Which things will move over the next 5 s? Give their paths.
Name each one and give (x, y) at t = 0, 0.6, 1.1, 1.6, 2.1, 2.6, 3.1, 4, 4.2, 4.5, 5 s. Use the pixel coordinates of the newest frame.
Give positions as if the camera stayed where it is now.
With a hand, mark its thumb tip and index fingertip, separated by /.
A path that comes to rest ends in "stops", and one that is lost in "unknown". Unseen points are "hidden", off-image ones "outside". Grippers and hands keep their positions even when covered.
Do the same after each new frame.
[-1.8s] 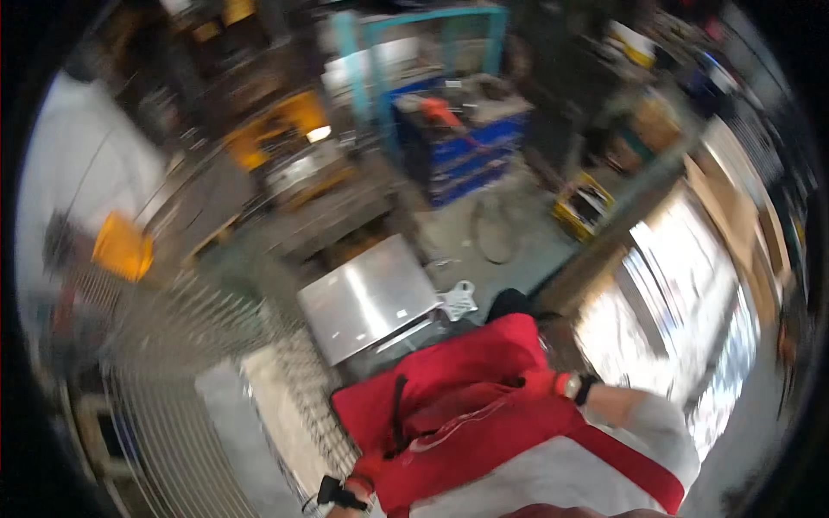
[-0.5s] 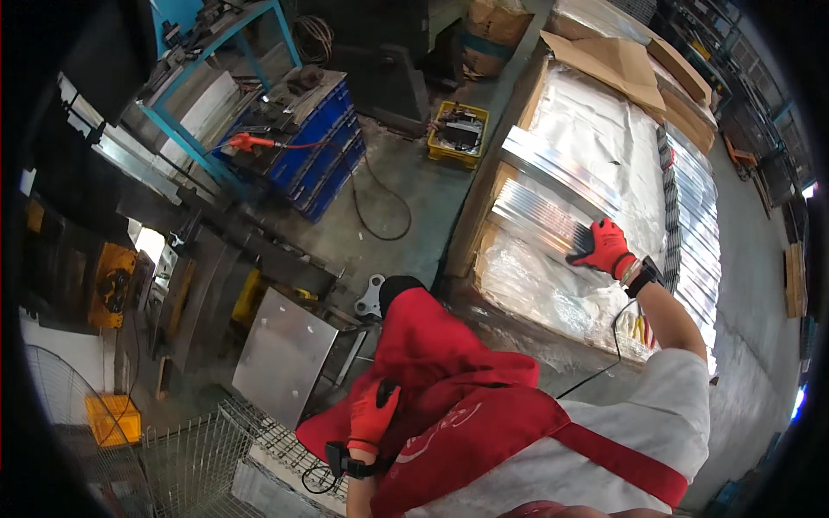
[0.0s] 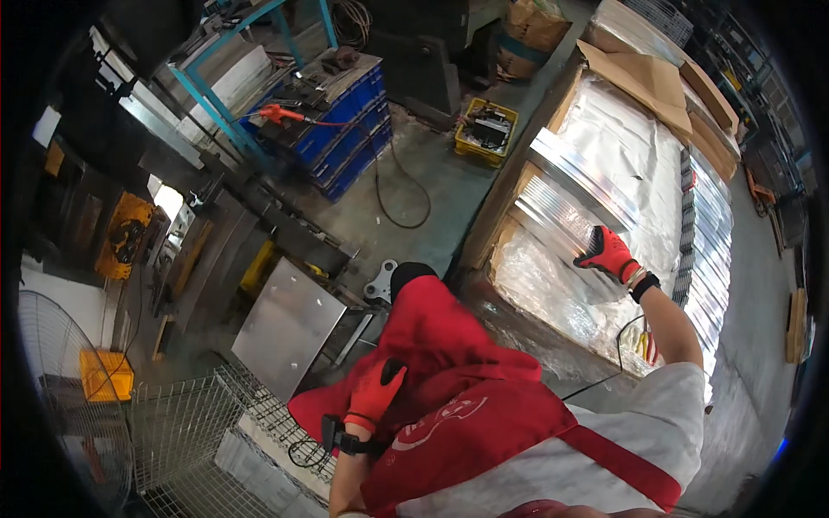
stack of shiny metal strips: (560, 220) (448, 278) (357, 278) (348, 299) (302, 302) (234, 356) (256, 338) (265, 341) (272, 338) stops
scissors with red and yellow handles: (648, 344) (648, 344) (648, 344) (651, 328) (616, 335) (312, 451) (342, 410) (345, 418) (341, 424) (351, 410) (352, 408)
white cloth rag: hidden (632, 339) (632, 339) (630, 333) (589, 340) (326, 452) (365, 417) (462, 347) stops
left hand: (403, 372)/(394, 361) (429, 323)/(439, 301) (350, 324)/(351, 307) (355, 337)/(332, 318) (278, 334)/(285, 318) (229, 387)/(228, 356) (262, 372)/(259, 346) (272, 384)/(281, 348) (283, 380)/(289, 350) (292, 371)/(289, 350) (294, 380)/(292, 355)
right hand: (579, 265)/(596, 229) (482, 318)/(493, 292) (654, 326)/(667, 313) (642, 331)/(649, 326) (597, 255)/(591, 229) (408, 397)/(378, 383) (400, 371)/(380, 377) (405, 397)/(374, 392) (408, 408)/(372, 401) (405, 404)/(375, 384) (410, 401)/(382, 385)

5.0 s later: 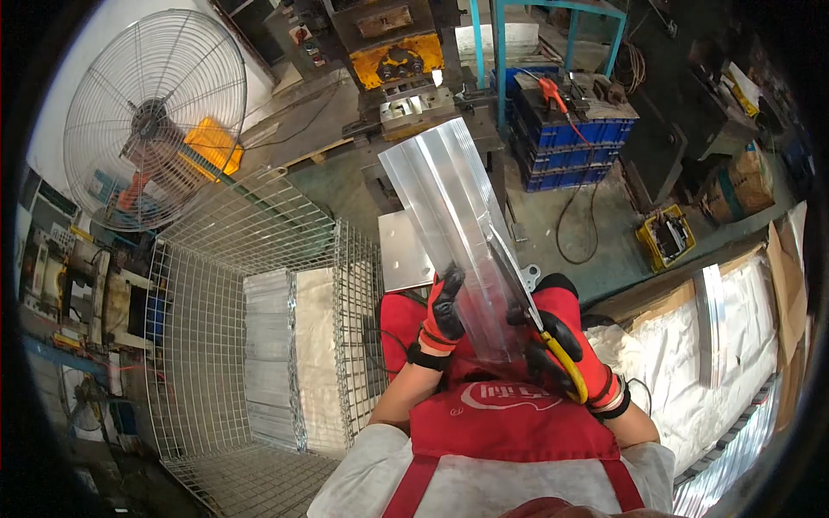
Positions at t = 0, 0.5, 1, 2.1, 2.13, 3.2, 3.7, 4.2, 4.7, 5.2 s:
stack of shiny metal strips: (457, 238) (457, 242) (446, 235) (405, 238) (406, 238) (409, 242) (407, 241) (419, 239) (434, 240) (444, 232)
scissors with red and yellow handles: (536, 320) (532, 317) (579, 326) (567, 368) (567, 369) (557, 374) (558, 374) (550, 371) (565, 385) (665, 438)
clear plastic wrap: hidden hidden hidden hidden hidden (415, 183) (416, 177) (375, 253) (381, 246) (403, 232)
left hand: (452, 275)/(467, 258) (454, 277)/(473, 260) (424, 256)/(455, 235) (361, 248)/(382, 222) (362, 248)/(383, 221) (370, 255)/(394, 227) (371, 255)/(389, 230) (375, 256)/(412, 224) (387, 256)/(411, 230) (416, 239)/(439, 224)
right hand: (536, 359)/(524, 333) (531, 349)/(521, 320) (576, 360)/(561, 325) (579, 402)/(563, 372) (579, 401)/(563, 371) (555, 402)/(553, 378) (557, 392)/(547, 368) (550, 403)/(540, 377) (567, 419)/(560, 384) (652, 442)/(674, 440)

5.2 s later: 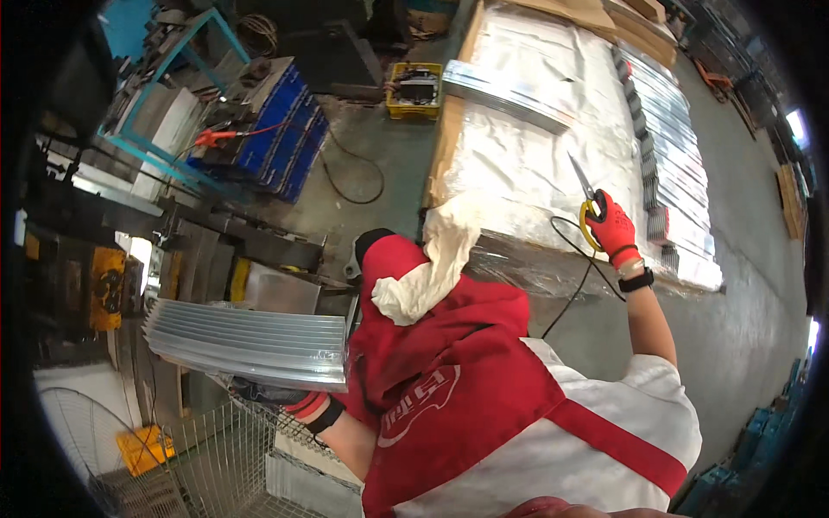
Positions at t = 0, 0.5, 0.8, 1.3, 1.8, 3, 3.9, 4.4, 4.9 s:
stack of shiny metal strips: (249, 344) (263, 335) (264, 338) (271, 314) (257, 336) (220, 398) (298, 300) (307, 307) (322, 298)
scissors with red and yellow handles: (591, 202) (596, 227) stops
white cloth rag: (434, 263) (434, 263) (419, 278) (569, 124) (571, 162) stops
clear plastic wrap: (233, 381) (239, 374) (249, 383) (266, 359) (264, 366) (408, 264) (308, 213) (327, 252) (333, 130)
left hand: (243, 373)/(241, 343) (251, 379)/(249, 350) (257, 384)/(254, 357) (271, 375)/(269, 348) (262, 364)/(254, 338) (229, 427)/(218, 405) (290, 352)/(285, 325) (281, 351)/(301, 315) (296, 355)/(307, 331)
right hand: (586, 217)/(601, 191) (507, 231)/(496, 182) (470, 235)/(460, 215) (582, 164)/(583, 142) (398, 345)/(361, 317) (432, 258)/(385, 254) (305, 218)/(299, 219) (324, 269)/(314, 265) (360, 109)/(352, 105)

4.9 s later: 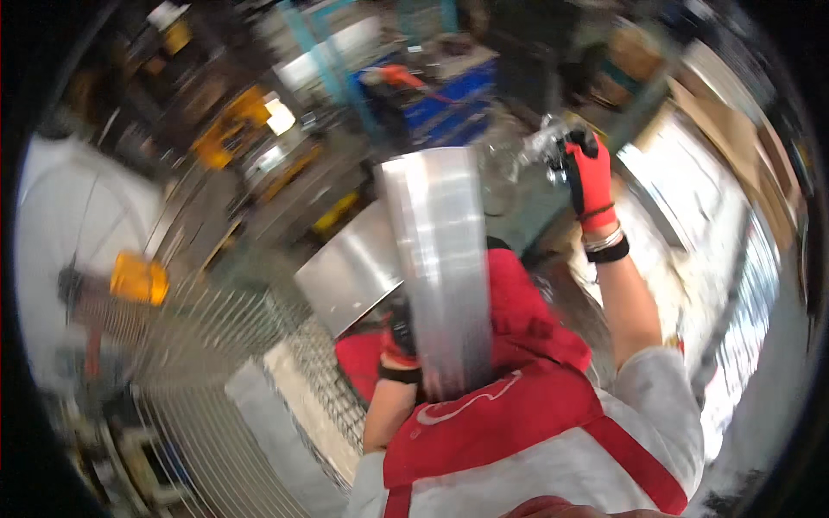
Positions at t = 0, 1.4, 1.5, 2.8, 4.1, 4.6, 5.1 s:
stack of shiny metal strips: (440, 269) (587, 210) (590, 214) (630, 237) (388, 260) (389, 253) (380, 251)
left hand: (383, 301)/(410, 288) (578, 220)/(589, 217) (584, 224)/(594, 221) (638, 260)/(612, 239) (392, 271)/(375, 268) (400, 278)/(369, 278) (414, 287)/(379, 287)
right hand: (567, 144)/(564, 137) (624, 232)/(608, 208) (620, 228)/(608, 207) (655, 249)/(643, 236) (394, 255)/(386, 251) (403, 269)/(405, 234) (396, 270)/(398, 234)

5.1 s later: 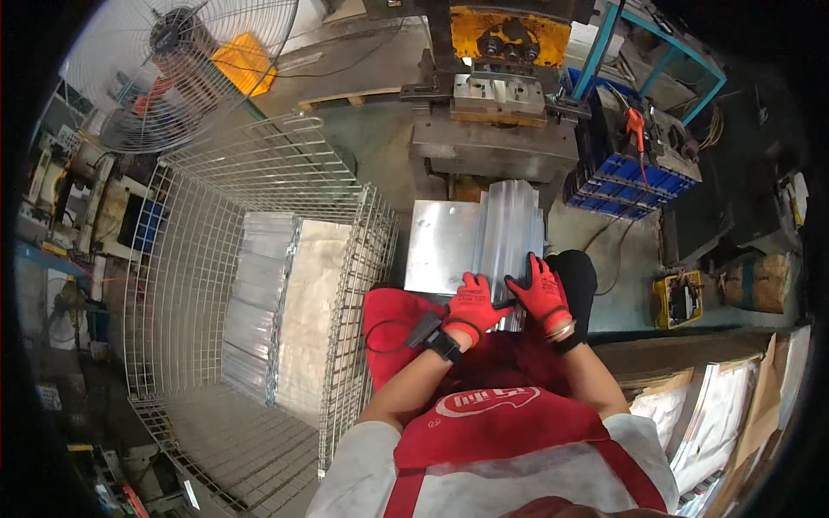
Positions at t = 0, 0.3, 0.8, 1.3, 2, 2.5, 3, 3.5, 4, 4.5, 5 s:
stack of shiny metal strips: (508, 253) (505, 253) (501, 265) (498, 269) (506, 256) stops
orange air blow gun: (635, 123) (635, 123) (635, 123) (638, 130) (664, 148) (550, 237) (526, 194) (524, 139) (541, 144) (542, 196) (547, 150)
left hand: (509, 310)/(480, 281) (492, 297)/(469, 284) (480, 310)/(466, 293) (475, 325)/(459, 299) (479, 284)/(459, 255) (580, 328)/(586, 300) (479, 298)/(494, 290) (442, 305)/(458, 297) (444, 308)/(459, 299) (444, 310)/(460, 304) (451, 307)/(467, 301)
right hand: (508, 282)/(534, 254) (513, 291)/(527, 264) (643, 179)/(642, 177) (636, 135)/(658, 134) (658, 171)/(671, 152) (547, 284)/(554, 225) (525, 214)/(537, 203) (520, 161)/(539, 157) (534, 168)/(553, 165) (541, 216)/(556, 214) (542, 173)/(554, 169)

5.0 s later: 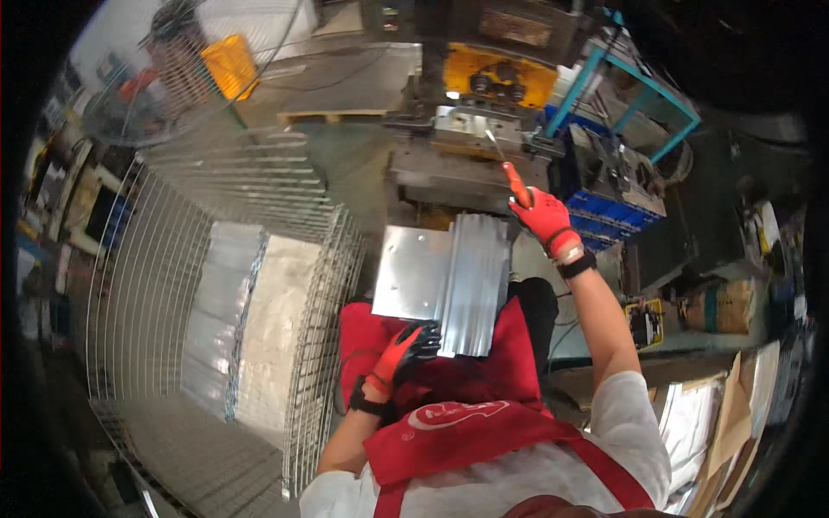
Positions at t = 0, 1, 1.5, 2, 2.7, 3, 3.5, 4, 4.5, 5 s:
orange air blow gun: (517, 184) (608, 173) (601, 160) stops
single flat metal strip: hidden hidden hidden hidden (467, 279) (478, 220) (471, 198) stops
left hand: (418, 331)/(433, 325) (391, 336)/(386, 329) (470, 340)/(444, 321) (442, 325)/(424, 313) (438, 328)/(437, 315) (472, 279)/(475, 292) (466, 236)/(474, 251) stops
right hand: (510, 205)/(522, 201) (604, 186)/(611, 179) (548, 267)/(551, 248) (512, 315)/(504, 305) (477, 293)/(473, 272) (488, 216)/(477, 212) (481, 201)/(471, 191) (478, 214)/(470, 213) stops

